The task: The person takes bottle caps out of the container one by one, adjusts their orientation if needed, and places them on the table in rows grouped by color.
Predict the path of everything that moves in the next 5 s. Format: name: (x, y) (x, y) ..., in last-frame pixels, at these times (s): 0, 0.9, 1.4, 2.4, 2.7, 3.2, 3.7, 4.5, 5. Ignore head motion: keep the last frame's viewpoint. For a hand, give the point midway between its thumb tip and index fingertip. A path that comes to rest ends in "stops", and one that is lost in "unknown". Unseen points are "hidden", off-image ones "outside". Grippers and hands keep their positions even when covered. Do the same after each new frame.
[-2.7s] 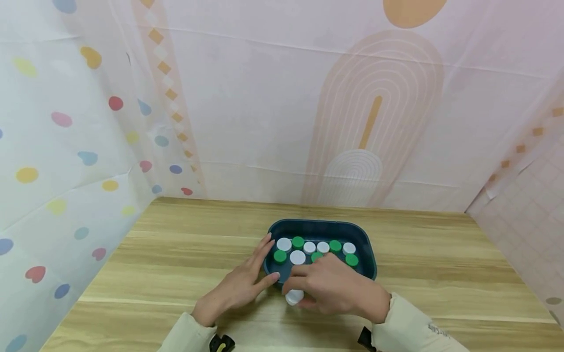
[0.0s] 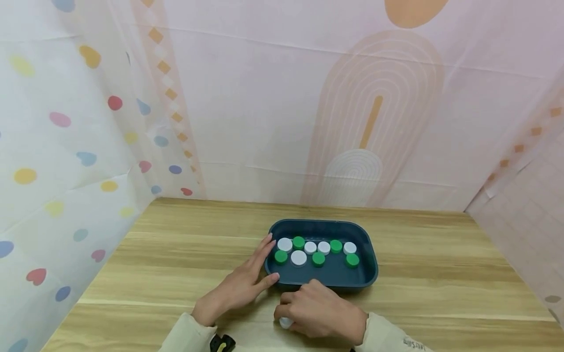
right hand: (269, 321) (273, 297) (284, 276) (302, 260) stops

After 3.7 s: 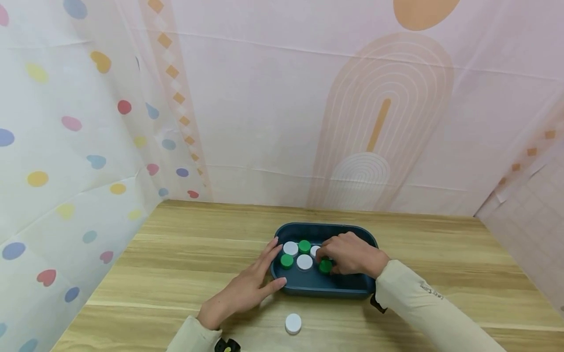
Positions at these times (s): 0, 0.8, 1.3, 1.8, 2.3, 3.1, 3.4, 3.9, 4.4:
green bottle cap: (326, 266) (326, 267) (326, 267) (326, 269) (321, 278) (301, 318) (295, 332) (290, 349) outside
right hand: (310, 264) (310, 266) (310, 267) (309, 272) (305, 280) (284, 319) (276, 332) outside outside

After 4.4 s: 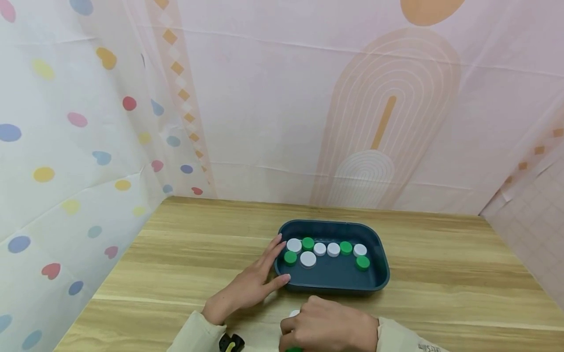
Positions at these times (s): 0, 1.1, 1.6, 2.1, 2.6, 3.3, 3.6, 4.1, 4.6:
right hand: outside outside outside outside (280, 321) (290, 285) (296, 270) (297, 263) (297, 261)

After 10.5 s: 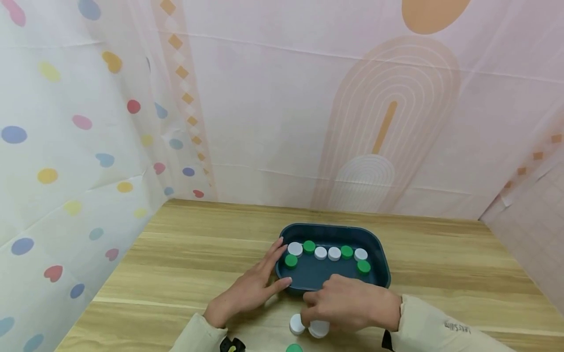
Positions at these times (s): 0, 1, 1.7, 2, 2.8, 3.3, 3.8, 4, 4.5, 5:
right hand: (303, 326) (305, 331) (301, 326) (300, 325) (302, 317) (325, 281) (339, 272) (342, 272) (348, 266) (347, 266)

